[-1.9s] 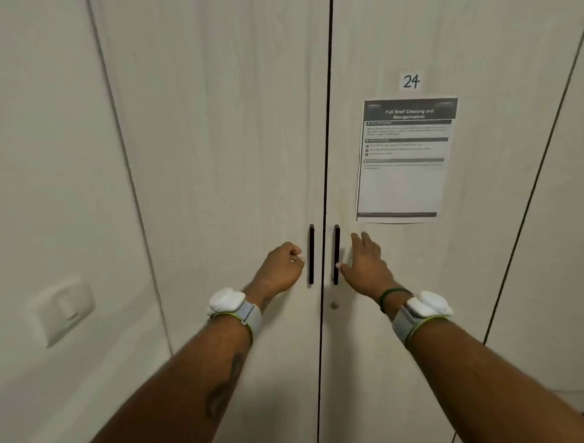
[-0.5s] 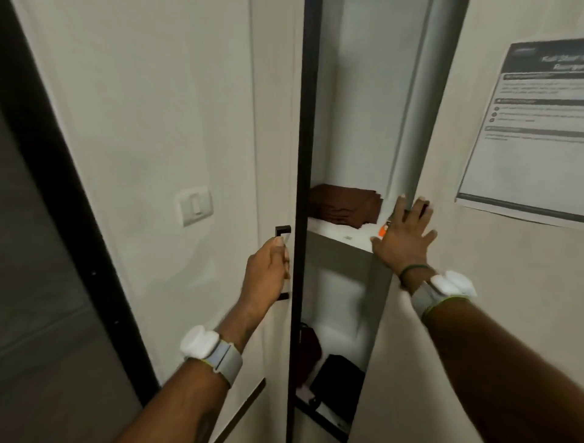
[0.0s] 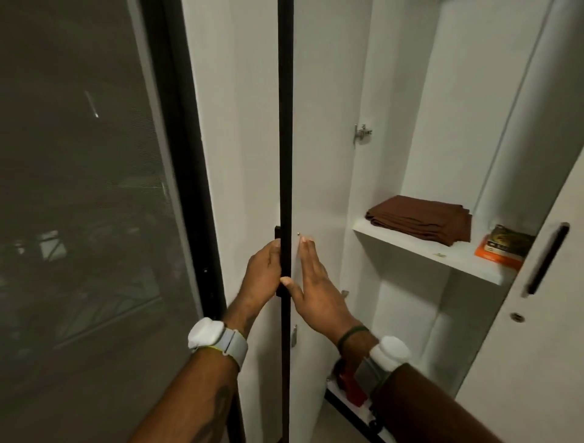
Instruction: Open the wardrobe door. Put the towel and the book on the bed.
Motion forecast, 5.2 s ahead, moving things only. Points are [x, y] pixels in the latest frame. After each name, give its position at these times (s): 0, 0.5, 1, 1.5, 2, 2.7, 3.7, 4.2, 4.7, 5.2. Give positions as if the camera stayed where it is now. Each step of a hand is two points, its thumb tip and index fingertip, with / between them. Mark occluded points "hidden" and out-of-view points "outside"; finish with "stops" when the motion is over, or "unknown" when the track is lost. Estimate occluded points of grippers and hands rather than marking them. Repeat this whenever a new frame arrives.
plain light wood wardrobe door: [315, 210] [309, 218] [295, 212] stops
wardrobe door with paper notice: [543, 347] [543, 347] [543, 347] [543, 347] outside outside hidden outside stops
left hand: [278, 241]/[293, 247] [228, 236]/[240, 249] [263, 269]/[270, 267] [431, 306]/[440, 310] [490, 280]/[491, 284] outside unknown
right hand: [283, 275]/[305, 238] [230, 272]/[261, 237] [276, 301]/[301, 278] [512, 323]/[555, 305] [523, 264]/[541, 261] outside unknown

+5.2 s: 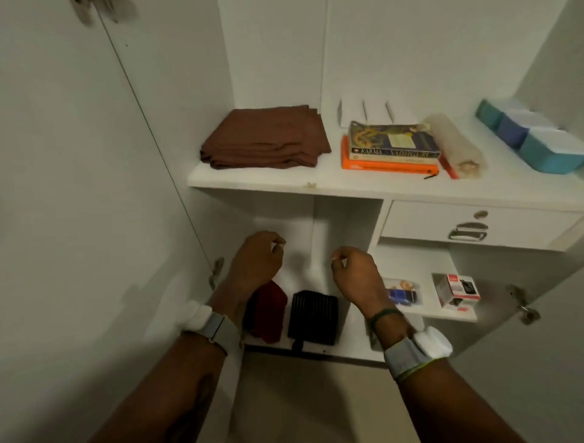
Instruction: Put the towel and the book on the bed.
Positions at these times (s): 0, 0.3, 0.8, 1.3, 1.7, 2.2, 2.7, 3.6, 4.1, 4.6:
folded brown towel: [266, 136] [266, 136] [272, 134] [271, 160] [271, 166] [275, 213] [374, 439] outside outside outside
left hand: [278, 247]/[283, 244] [241, 154]/[246, 152] [237, 117]/[220, 127] [242, 143]/[212, 148] [242, 149]/[217, 150] [246, 194]/[235, 197] [352, 386]/[341, 362] outside outside outside
right hand: [337, 261]/[331, 261] [313, 175]/[310, 173] [305, 121]/[325, 132] [296, 143]/[317, 155] [290, 148]/[309, 156] [299, 210]/[324, 203] outside unknown

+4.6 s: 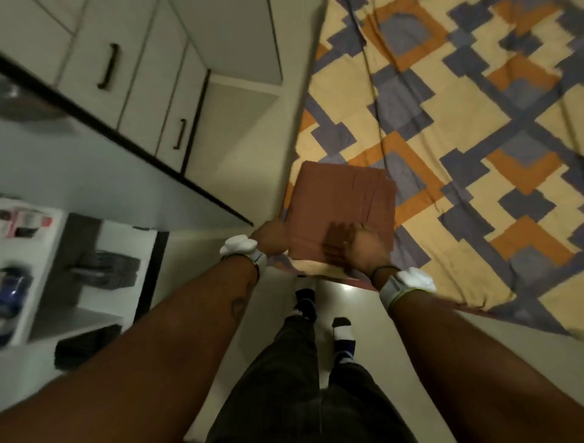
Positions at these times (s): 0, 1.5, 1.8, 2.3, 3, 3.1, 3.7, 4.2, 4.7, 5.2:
left hand: [294, 239]/[285, 228] outside outside outside outside outside outside outside outside outside
right hand: [345, 243]/[352, 234] outside outside outside outside outside outside outside outside outside

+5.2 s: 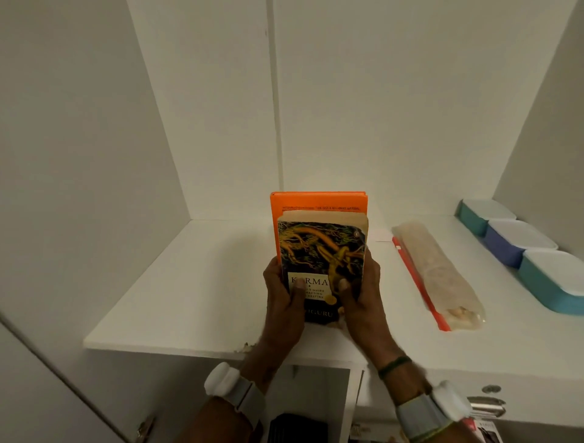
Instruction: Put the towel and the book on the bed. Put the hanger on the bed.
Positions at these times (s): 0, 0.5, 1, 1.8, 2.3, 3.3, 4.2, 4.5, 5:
stack of books with Karma cover: [321, 258] [321, 285] outside hidden hidden hidden hidden hidden hidden
left hand: [298, 276]/[282, 259] [304, 293]/[277, 265] outside unknown
right hand: [342, 273]/[357, 245] [347, 293]/[358, 269] outside unknown

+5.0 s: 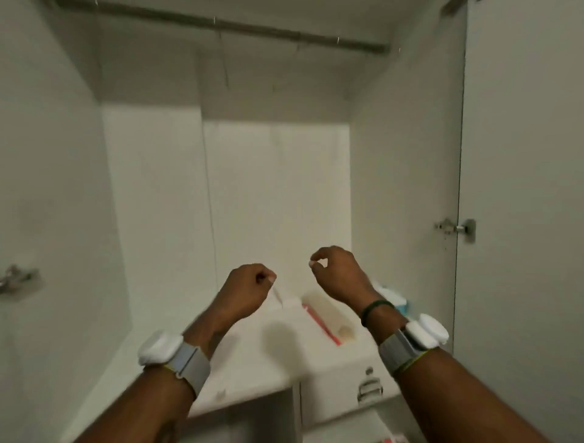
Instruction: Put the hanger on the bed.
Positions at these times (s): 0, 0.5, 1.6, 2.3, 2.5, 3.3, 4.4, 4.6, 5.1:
thin wire hanger: hidden [373, 82] [364, 74] [284, 151] [257, 156] [245, 169] [228, 168] [211, 168] [189, 162]
thin wire hanger: [287, 66] [287, 66] [287, 66] [287, 66] [287, 66] [303, 72] [233, 164] [214, 167] [192, 165]
left hand: [269, 278]/[276, 282] [312, 151]/[313, 156] [341, 122]/[342, 124] [274, 153]/[288, 156] [254, 157]/[256, 154] [234, 163]/[241, 165] [217, 152]/[227, 155] [199, 151]/[212, 157] [175, 148]/[186, 151]
right hand: [313, 261]/[312, 261] [362, 129]/[362, 130] [393, 40]/[391, 43] [316, 158]/[312, 163] [287, 150]/[297, 158] [318, 57]/[319, 61] [264, 175]/[268, 189] [243, 177]/[253, 185] [222, 42]/[242, 18]

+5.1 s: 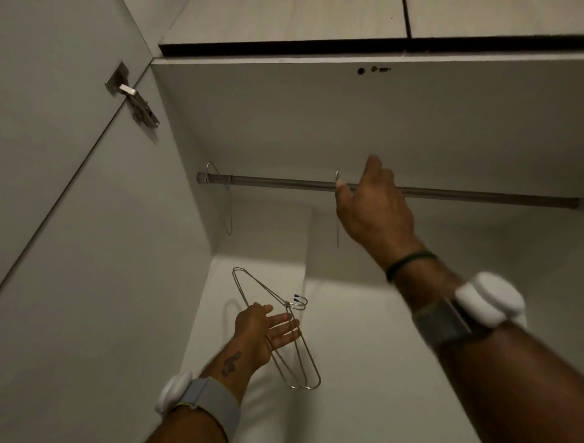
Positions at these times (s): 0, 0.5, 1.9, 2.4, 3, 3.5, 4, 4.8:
thin wire hanger: [274, 329] [260, 313] [228, 337] [192, 314] [186, 321] [230, 417] outside hidden
thin wire hanger: [281, 327] [274, 314] [239, 337] [210, 316] [208, 325] [248, 412] outside hidden
thin wire hanger: [338, 206] [339, 213] [243, 335] [211, 318] [210, 328] [252, 413] outside hidden
thin wire hanger: [223, 195] [223, 195] [223, 195] [223, 195] [220, 193] [265, 331] outside hidden
left hand: [261, 305]/[276, 310] [240, 283]/[264, 294] [213, 328]/[224, 322] [176, 292]/[194, 292] [172, 291]/[190, 295] [192, 351]/[232, 377] outside unknown
right hand: [341, 180]/[371, 155] [335, 186]/[338, 187] [270, 311]/[275, 325] [190, 153]/[219, 146] [214, 159]/[218, 161] [313, 350]/[305, 379] outside unknown

